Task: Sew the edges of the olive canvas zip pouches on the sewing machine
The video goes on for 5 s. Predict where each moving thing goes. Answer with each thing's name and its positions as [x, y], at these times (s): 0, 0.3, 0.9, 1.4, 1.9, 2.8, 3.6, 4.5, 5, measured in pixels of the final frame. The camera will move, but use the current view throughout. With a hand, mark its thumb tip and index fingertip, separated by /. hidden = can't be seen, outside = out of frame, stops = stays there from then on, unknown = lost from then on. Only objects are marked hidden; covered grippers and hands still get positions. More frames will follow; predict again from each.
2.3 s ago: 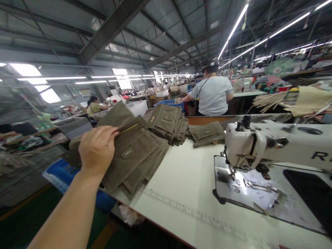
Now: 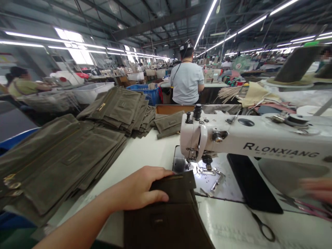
olive canvas zip pouch: [162, 214] [161, 218] outside [153, 248] outside [142, 240] [152, 205] [158, 198] [166, 176]
left hand: [170, 200]/[179, 180] [165, 203]/[176, 183] [166, 237]/[183, 224] [173, 215]/[176, 214] [175, 205]/[176, 209] [168, 194]/[170, 198] [177, 177]/[177, 180] [180, 171]/[178, 172] [182, 156]/[183, 155]

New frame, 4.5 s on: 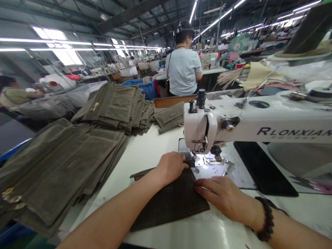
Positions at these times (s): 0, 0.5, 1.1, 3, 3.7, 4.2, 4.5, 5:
olive canvas zip pouch: [167, 194] [172, 170] [175, 173] [175, 165] [171, 161] stops
left hand: [186, 164]/[184, 165] [187, 148]/[187, 147] [189, 152]/[192, 150] [188, 150]/[189, 147] [188, 166]/[193, 167] [196, 177]/[197, 178] [197, 180]/[198, 182] [196, 177]/[200, 179]
right hand: [206, 194]/[195, 192] [202, 175]/[194, 172] [206, 182]/[196, 178] [207, 179]/[198, 171] [203, 169]/[205, 166] [200, 183]/[206, 189] [201, 188]/[205, 189] [202, 190]/[202, 188]

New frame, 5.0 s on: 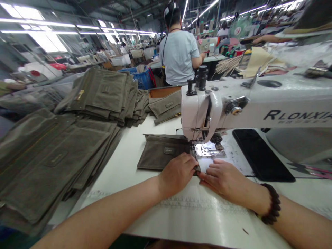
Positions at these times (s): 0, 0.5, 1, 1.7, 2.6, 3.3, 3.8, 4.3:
olive canvas zip pouch: [167, 153] [166, 147] [167, 142] [167, 141] [167, 135] [167, 136] [166, 136] [167, 174]
left hand: [194, 167]/[198, 169] [194, 162]/[197, 165] [194, 157]/[195, 161] [192, 162]/[192, 163] [187, 155]/[191, 153] [188, 153]/[192, 153] [187, 152]/[192, 151] [175, 166]/[175, 150]
right hand: [200, 180]/[200, 177] [198, 175]/[197, 170] [196, 172]/[196, 164] [198, 171]/[195, 162] [197, 169]/[196, 162] [197, 168]/[195, 161] [196, 168]/[196, 161] [201, 168]/[199, 165]

